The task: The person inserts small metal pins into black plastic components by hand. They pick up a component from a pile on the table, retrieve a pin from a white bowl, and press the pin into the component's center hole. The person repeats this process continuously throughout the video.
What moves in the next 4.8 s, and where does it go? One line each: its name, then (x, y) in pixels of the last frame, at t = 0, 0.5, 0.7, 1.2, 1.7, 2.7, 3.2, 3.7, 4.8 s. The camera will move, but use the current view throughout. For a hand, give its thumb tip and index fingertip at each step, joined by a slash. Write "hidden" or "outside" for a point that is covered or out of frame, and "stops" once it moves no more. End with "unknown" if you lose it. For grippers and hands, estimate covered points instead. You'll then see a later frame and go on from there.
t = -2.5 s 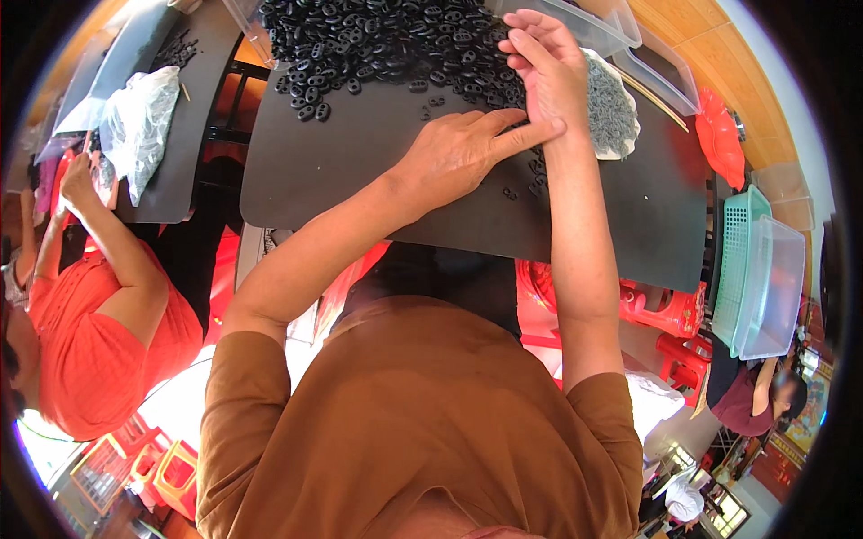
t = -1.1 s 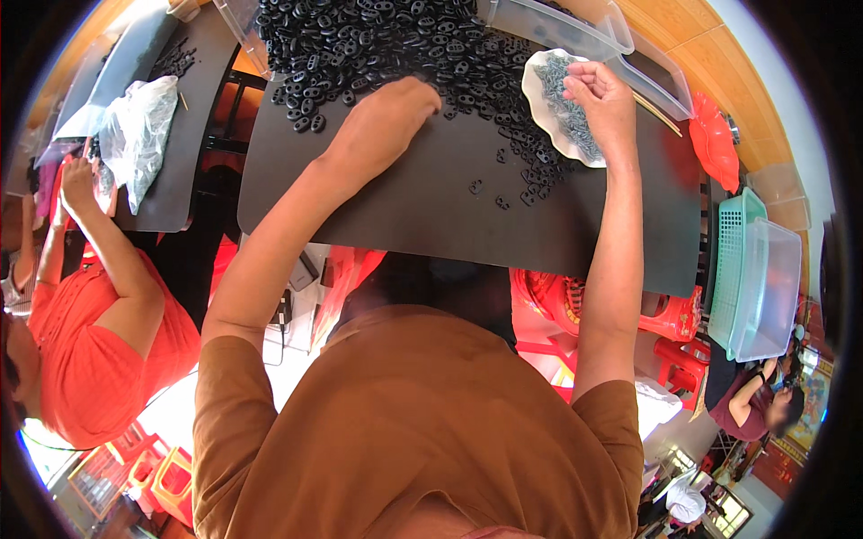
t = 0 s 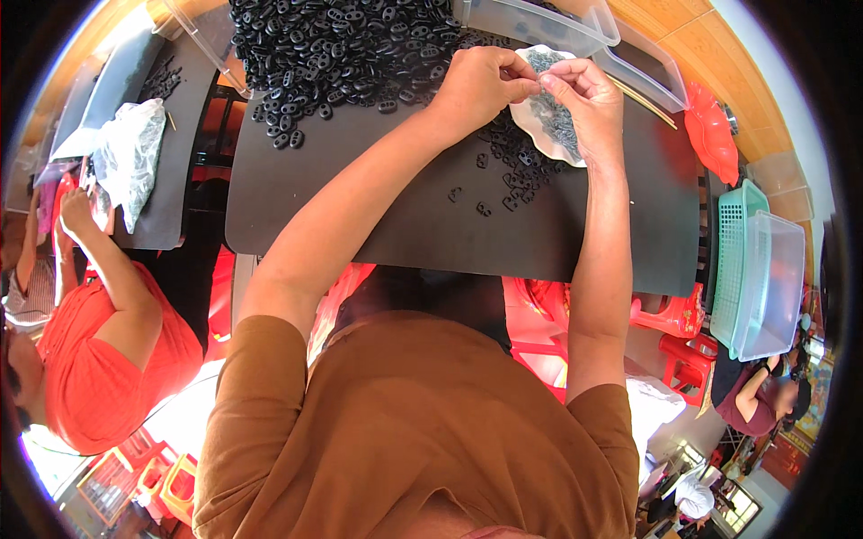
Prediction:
small black plastic insert: (537, 77) (539, 85) (539, 86) hidden hidden (481, 86) (491, 89) stops
small metal pin: hidden hidden hidden hidden hidden hidden (546, 86) (499, 89) (499, 94)
left hand: (534, 88)/(529, 82) (533, 92)/(531, 82) (536, 95)/(534, 83) (540, 94)/(538, 85) (538, 99)/(540, 92) (477, 90)/(480, 79) (487, 98)/(489, 83) stops
right hand: (544, 78)/(548, 72) (541, 89)/(543, 83) (542, 90)/(545, 83) (546, 90)/(547, 82) (548, 87)/(547, 80) (550, 116)/(550, 112) (552, 93)/(549, 90) (505, 91)/(507, 90) (504, 100)/(504, 94)

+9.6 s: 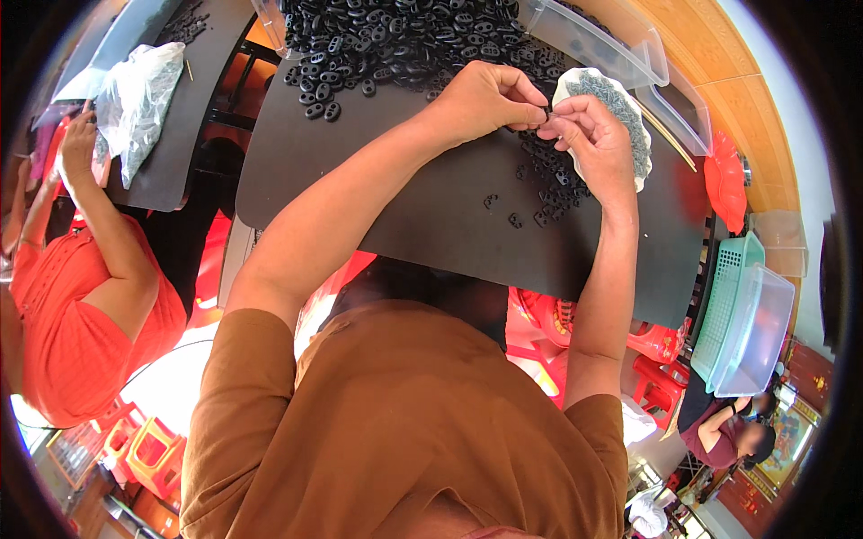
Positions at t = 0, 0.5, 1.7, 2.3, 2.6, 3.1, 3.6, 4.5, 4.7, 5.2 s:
small black plastic insert: (547, 110) (546, 111) (551, 102) (553, 97) (521, 77) (534, 94) (541, 95) (483, 112) stops
left hand: (543, 118)/(538, 109) (540, 119)/(537, 112) (545, 104)/(542, 94) (547, 99)/(544, 91) (509, 80)/(512, 72) (453, 121)/(458, 111) (511, 117)/(508, 104) (469, 102)/(473, 95) (471, 108)/(473, 100) (468, 113)/(468, 106)
right hand: (555, 119)/(553, 110) (554, 115)/(554, 114) (564, 100)/(559, 104) (561, 95)/(557, 102) (527, 80)/(529, 83) (541, 91)/(541, 93) (548, 93)/(545, 90) (482, 123)/(489, 104) (479, 122)/(488, 106) (474, 120)/(486, 107)

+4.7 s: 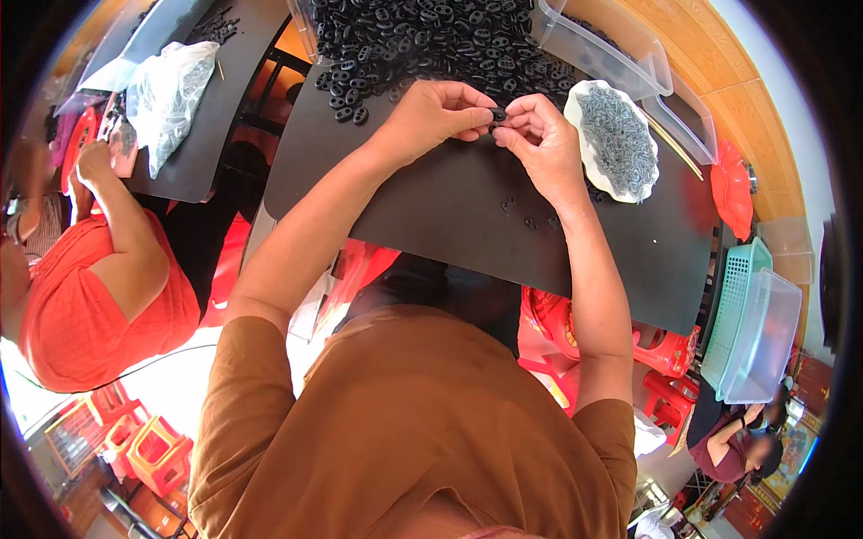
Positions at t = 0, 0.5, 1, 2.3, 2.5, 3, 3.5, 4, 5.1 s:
small black plastic insert: (499, 123) (501, 121) (496, 129) hidden hidden hidden (487, 144) (487, 138) (491, 127)
black oval plastic shell: (495, 113) (494, 118) (491, 128) (496, 132) (496, 132) (497, 133) (489, 109) (482, 100) (490, 115)
left hand: (489, 116)/(490, 110) (485, 121)/(486, 115) (479, 127)/(483, 120) (485, 134)/(486, 129) (485, 133)/(488, 127) (488, 134)/(490, 126) (478, 116)/(477, 108) (473, 109)/(481, 96) (479, 122)/(481, 112)
right hand: (496, 130)/(505, 115) (491, 129)/(502, 116) (494, 138)/(498, 123) (502, 138)/(509, 132) (504, 136)/(510, 130) (500, 142)/(508, 134) (499, 151)/(502, 141) (484, 148)/(497, 134) (490, 134)/(502, 125)

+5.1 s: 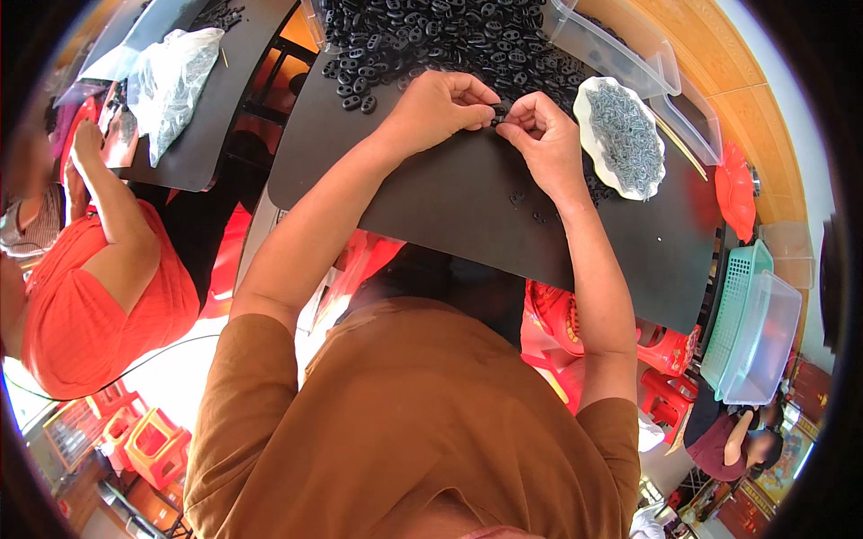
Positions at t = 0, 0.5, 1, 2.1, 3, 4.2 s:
left hand: (489, 114)/(491, 104) (487, 118)/(490, 110) (486, 120)/(490, 113) (488, 122)/(492, 115) (498, 107)/(504, 103) (520, 112)/(520, 113)
right hand: (500, 127)/(511, 118) (498, 128)/(511, 118) (499, 130)/(506, 117) (503, 129)/(505, 124) (514, 117)/(519, 114) (601, 129)/(603, 126)

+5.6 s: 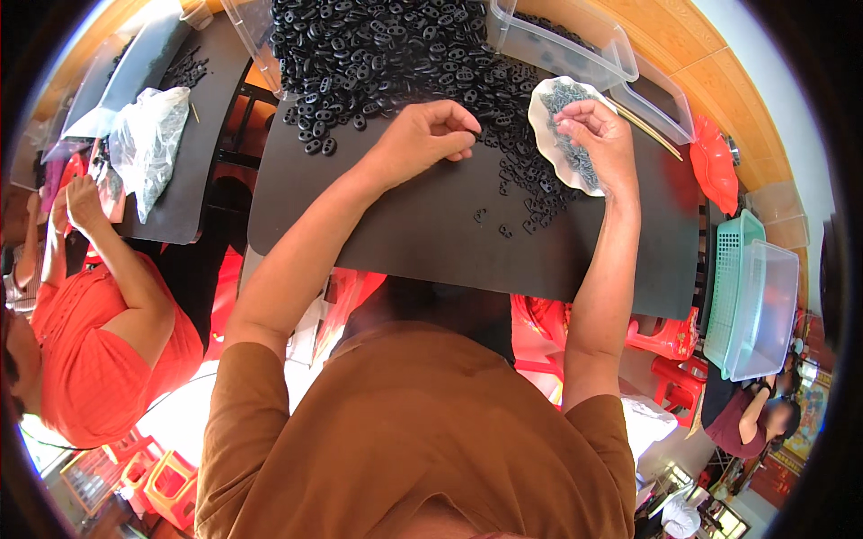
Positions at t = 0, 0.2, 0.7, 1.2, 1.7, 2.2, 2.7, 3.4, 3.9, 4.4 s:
small black plastic insert: (477, 136) (505, 136) (554, 117) (553, 118) (544, 118) (546, 120) (549, 122) (554, 123) stops
left hand: (472, 138)/(474, 133) (502, 135)/(504, 134) (554, 122)/(545, 123) (551, 124)/(543, 124) (543, 122)/(537, 121) (537, 124)/(536, 123) (547, 122)/(542, 123) (552, 126)/(545, 126) (551, 123)/(545, 124) (557, 119)/(552, 119)

